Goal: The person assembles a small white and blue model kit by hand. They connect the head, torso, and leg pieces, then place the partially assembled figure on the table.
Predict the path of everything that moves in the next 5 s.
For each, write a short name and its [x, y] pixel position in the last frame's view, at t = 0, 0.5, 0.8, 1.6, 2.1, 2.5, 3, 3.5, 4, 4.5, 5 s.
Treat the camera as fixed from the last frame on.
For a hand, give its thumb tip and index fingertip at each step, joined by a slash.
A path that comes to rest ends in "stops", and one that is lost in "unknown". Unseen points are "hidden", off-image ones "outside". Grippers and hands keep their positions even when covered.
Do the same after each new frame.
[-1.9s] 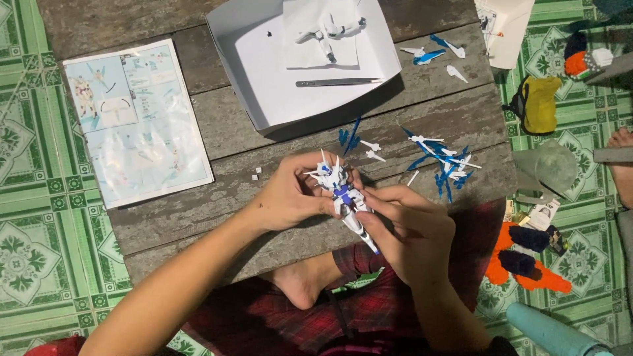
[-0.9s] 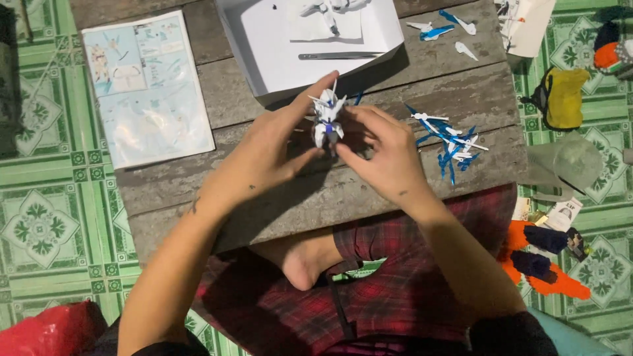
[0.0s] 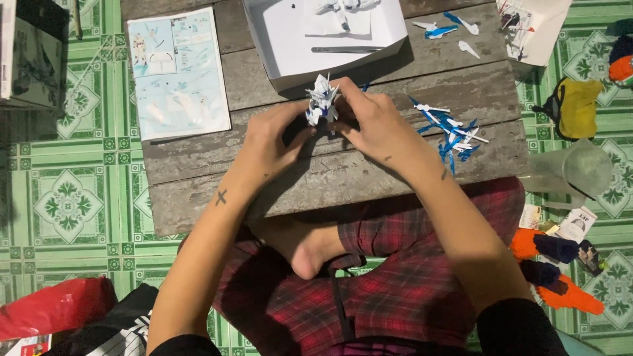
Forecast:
left hand: [308, 131]/[313, 107] [311, 128]/[310, 110] [308, 126]/[311, 107] [313, 124]/[309, 94] [319, 114]/[304, 69] [317, 114]/[304, 67] [313, 113]/[305, 67] [302, 124]/[305, 86] [303, 123]/[307, 89] [322, 88]/[317, 48] [318, 84]/[326, 56]
right hand: [336, 124]/[325, 89] [331, 128]/[331, 107] [335, 126]/[336, 109] [335, 124]/[328, 101] [335, 124]/[326, 95] [332, 127]/[329, 108] [332, 135]/[333, 116] [328, 136]/[339, 126] [326, 137]/[338, 126] [335, 136]/[339, 119] [333, 134]/[344, 122]

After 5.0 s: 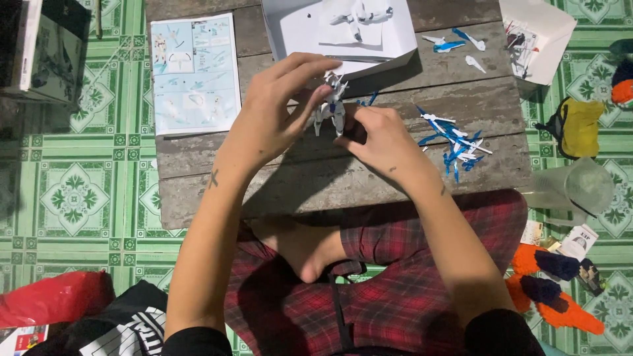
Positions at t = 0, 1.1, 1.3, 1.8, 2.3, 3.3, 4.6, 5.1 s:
left hand: [332, 90]/[340, 65] [314, 122]/[329, 94] [320, 124]/[331, 95] [313, 121]/[321, 97] [315, 121]/[325, 95] [323, 114]/[326, 91] [311, 128]/[318, 109] [311, 126]/[318, 99]
right hand: [341, 142]/[351, 131] [341, 137]/[346, 134] [339, 141]/[346, 136] [328, 125]/[329, 67] [326, 108]/[332, 96] [340, 139]/[347, 139] [334, 146]/[342, 136] [333, 148]/[346, 139]

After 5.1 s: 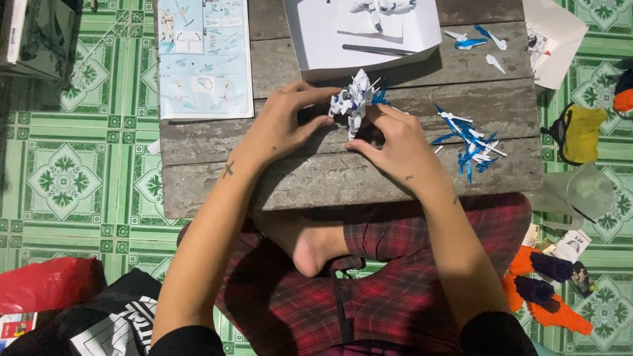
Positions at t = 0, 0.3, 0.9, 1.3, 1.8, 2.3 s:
white and blue robot model figure: [355, 101] [356, 101] [358, 98] [359, 96] [342, 113] [249, 137]
left hand: [328, 120]/[337, 93] [330, 121]/[337, 92] [334, 117]/[343, 96] [335, 117]/[345, 86] [342, 132]/[340, 115] [253, 142]/[248, 129]
right hand: [349, 144]/[363, 135] [350, 144]/[365, 136] [365, 133]/[375, 131] [358, 139]/[374, 133] [345, 146]/[359, 131] [419, 158]/[418, 137]

